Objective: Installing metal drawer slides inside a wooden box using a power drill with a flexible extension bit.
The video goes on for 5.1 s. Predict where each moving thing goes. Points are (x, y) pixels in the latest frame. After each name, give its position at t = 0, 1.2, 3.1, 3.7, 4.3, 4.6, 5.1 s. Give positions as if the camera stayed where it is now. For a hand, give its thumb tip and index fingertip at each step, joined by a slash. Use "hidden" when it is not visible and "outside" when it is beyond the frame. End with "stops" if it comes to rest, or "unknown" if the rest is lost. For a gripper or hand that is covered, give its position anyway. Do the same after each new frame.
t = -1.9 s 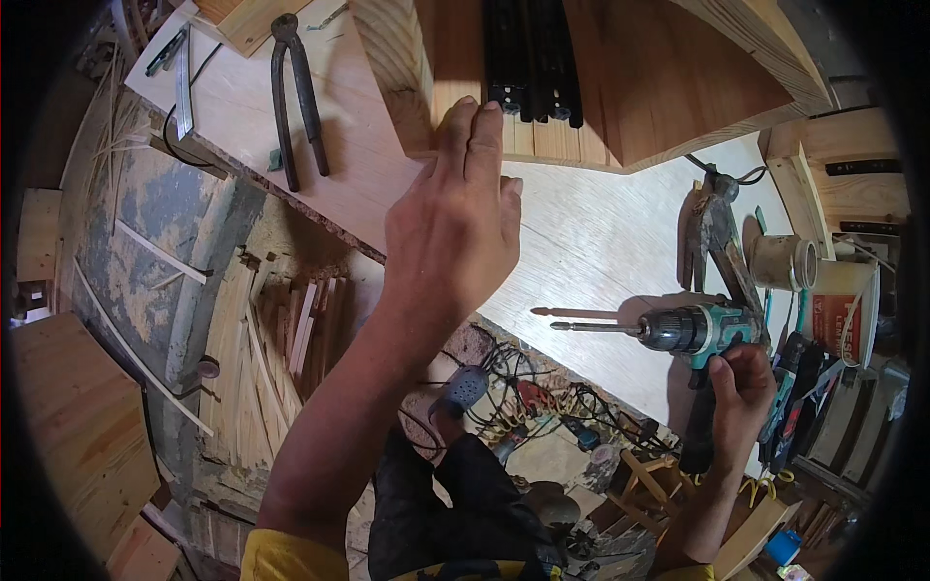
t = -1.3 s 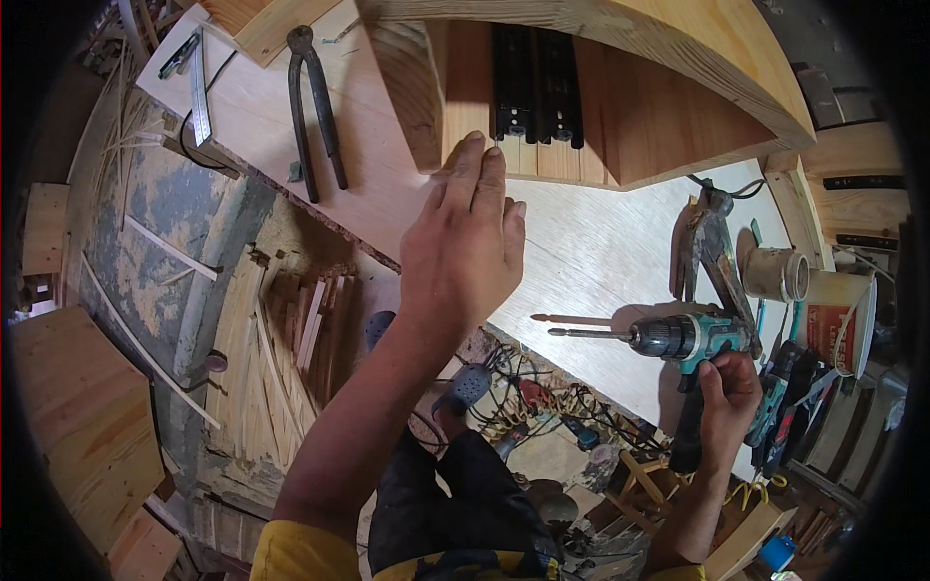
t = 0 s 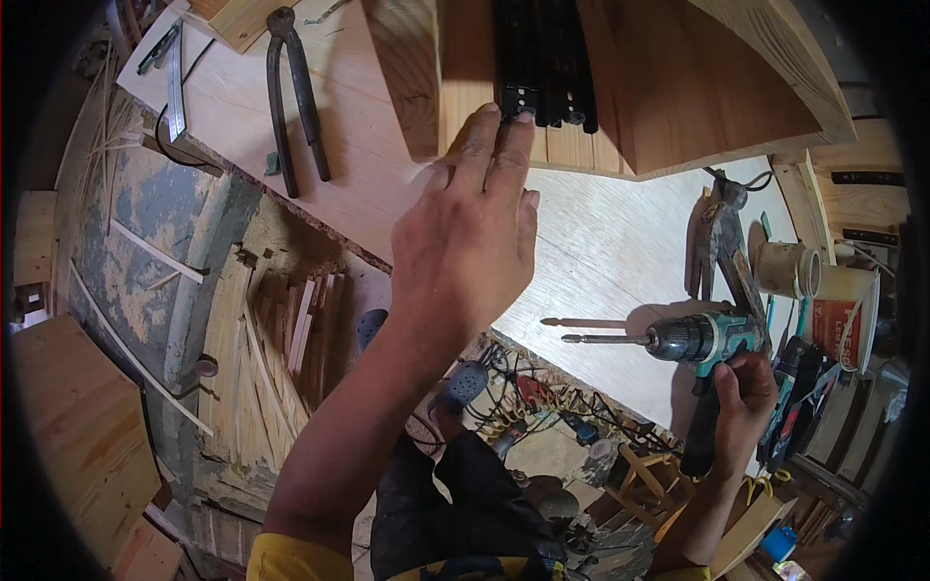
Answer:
left hand: (523, 197)/(515, 124) (503, 194)/(501, 129) (511, 198)/(505, 130) stops
right hand: (722, 364)/(732, 368) (717, 365)/(727, 368) (720, 364)/(728, 366) (722, 364)/(729, 366) (616, 215)/(614, 144) (598, 205)/(598, 140) (590, 209)/(588, 144)

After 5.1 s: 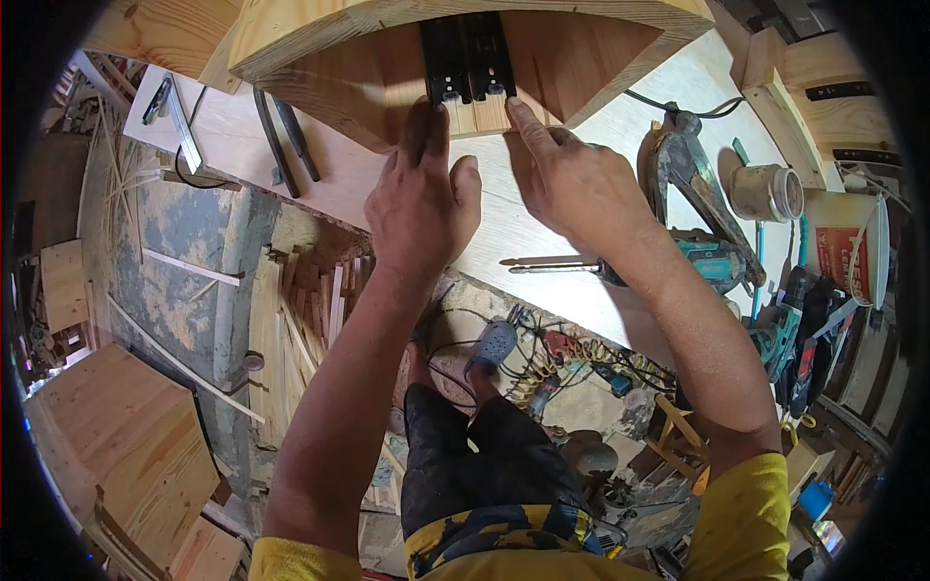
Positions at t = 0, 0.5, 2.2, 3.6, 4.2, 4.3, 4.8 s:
right hand: (539, 161)/(528, 105) (539, 153)/(532, 108) (519, 100)/(526, 98) (523, 92)/(522, 90) (525, 89)/(528, 81) stops

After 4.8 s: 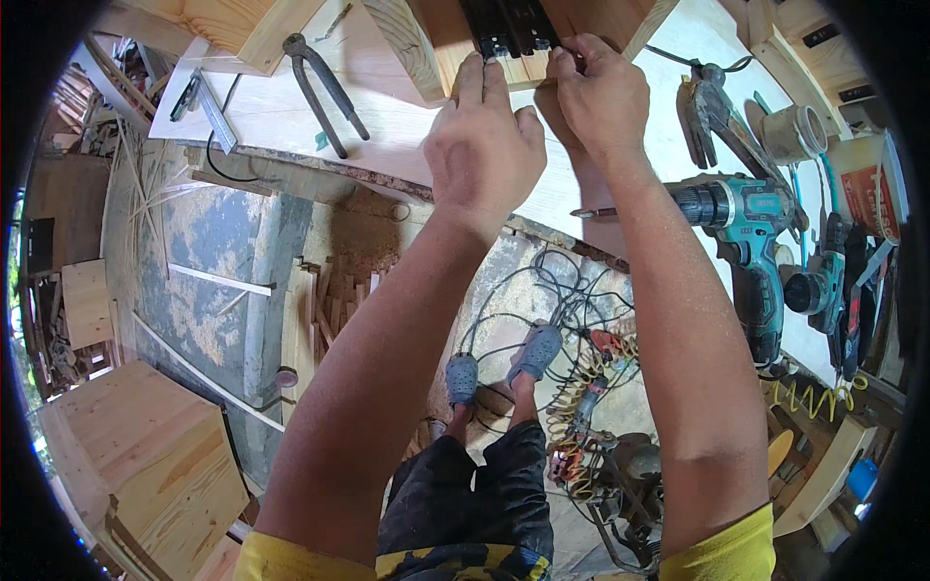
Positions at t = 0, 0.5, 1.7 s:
black metal drawer slide: (509, 25) (508, 23) (492, 38)
left hand: (525, 111)/(490, 68) (526, 111)/(490, 65) (505, 160)/(479, 99)

